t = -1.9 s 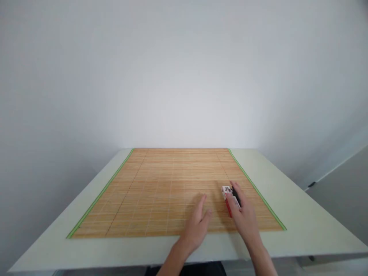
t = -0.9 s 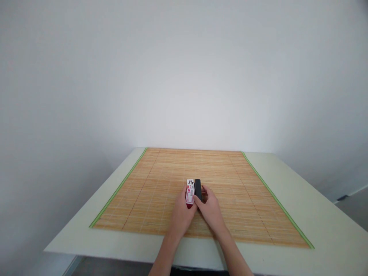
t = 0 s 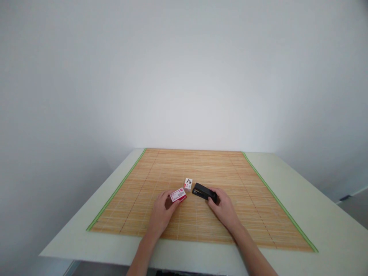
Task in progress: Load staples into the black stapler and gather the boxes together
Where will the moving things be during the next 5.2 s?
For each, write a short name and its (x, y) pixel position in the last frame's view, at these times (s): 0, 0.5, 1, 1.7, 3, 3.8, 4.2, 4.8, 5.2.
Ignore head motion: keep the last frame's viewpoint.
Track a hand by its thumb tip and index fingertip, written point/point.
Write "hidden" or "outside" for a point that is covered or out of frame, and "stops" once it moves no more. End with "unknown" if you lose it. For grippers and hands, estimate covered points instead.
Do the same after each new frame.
black stapler: (205, 192) (205, 193) (206, 193) (206, 194) (204, 195) (211, 197) stops
red and white staple box: (178, 195) (169, 187) stops
red and white staple box: hidden (176, 192) (171, 202) (169, 206) (151, 219) stops
red and white staple box: hidden (181, 200) (174, 210) (175, 214) (199, 219) (200, 219) (199, 220) (200, 220) (202, 219)
left hand: (177, 200)/(176, 192) (174, 193)/(172, 185) (169, 206)/(170, 203) (174, 207)/(173, 200) (198, 225)/(200, 211) (193, 216)/(195, 202) (195, 231)/(195, 216) (195, 229)/(197, 215) (191, 226)/(189, 217)
right hand: (212, 200)/(208, 190) (212, 199)/(209, 190) (213, 199)/(209, 190) (213, 200)/(209, 191) (211, 201)/(207, 191) (229, 196)/(227, 192) (224, 208)/(222, 204) (211, 214)/(215, 224) (212, 226)/(207, 216)

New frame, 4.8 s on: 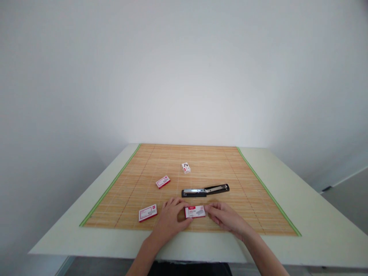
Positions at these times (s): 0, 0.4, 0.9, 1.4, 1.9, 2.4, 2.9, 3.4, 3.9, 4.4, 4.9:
left hand: (191, 220)/(192, 208) (186, 218)/(185, 209) (187, 205)/(187, 196) (185, 206)/(187, 197) (185, 207)/(188, 197) (186, 220)/(186, 207) (185, 220)/(185, 208) (188, 219)/(189, 209) (188, 220)/(189, 210) (188, 213)/(187, 213) (191, 222)/(189, 211)
right hand: (206, 206)/(209, 215) (207, 217)/(202, 208) (197, 194)/(195, 193) (194, 190)/(193, 193) (187, 191)/(188, 190) (194, 211)/(192, 212) (197, 209)/(194, 208) (206, 219)/(203, 214) (205, 218)/(203, 216) (205, 219)/(202, 215) (203, 220)/(201, 218)

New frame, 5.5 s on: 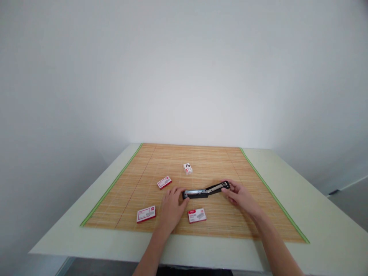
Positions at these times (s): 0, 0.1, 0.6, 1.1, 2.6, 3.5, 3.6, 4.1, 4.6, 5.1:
black stapler: (206, 192) (205, 192) (193, 192) (205, 193) (205, 193) (189, 203) (179, 203) (156, 194) stops
small white box with black print: (188, 168) (188, 168) (188, 168) (188, 168) (154, 175) stops
red and white staple box: (164, 182) (164, 182) (164, 182) (166, 181) (136, 187) (138, 187) (138, 187) (141, 187) stops
red and white staple box: (146, 214) (146, 214) (146, 214) (156, 204) (130, 205) (136, 200) (135, 198) (137, 200) (140, 199) (140, 199)
red and white staple box: (197, 215) (197, 215) (197, 215) (197, 215) (197, 215) (147, 203) stops
left hand: (187, 199)/(186, 190) (188, 199)/(188, 192) (188, 198)/(189, 191) (170, 204)/(169, 183) (160, 185)/(164, 179) (144, 194)/(140, 189) (139, 192)/(139, 186) (142, 194)/(141, 184) (149, 196)/(144, 183) (148, 196)/(143, 184)
right hand: (225, 189)/(221, 182) (219, 187)/(216, 183) (192, 196)/(191, 189) (206, 195)/(203, 190) (206, 196)/(205, 193) (192, 221)/(188, 207) (182, 222)/(178, 209) (153, 211)/(160, 192) (154, 210)/(159, 197) (155, 210)/(160, 196)

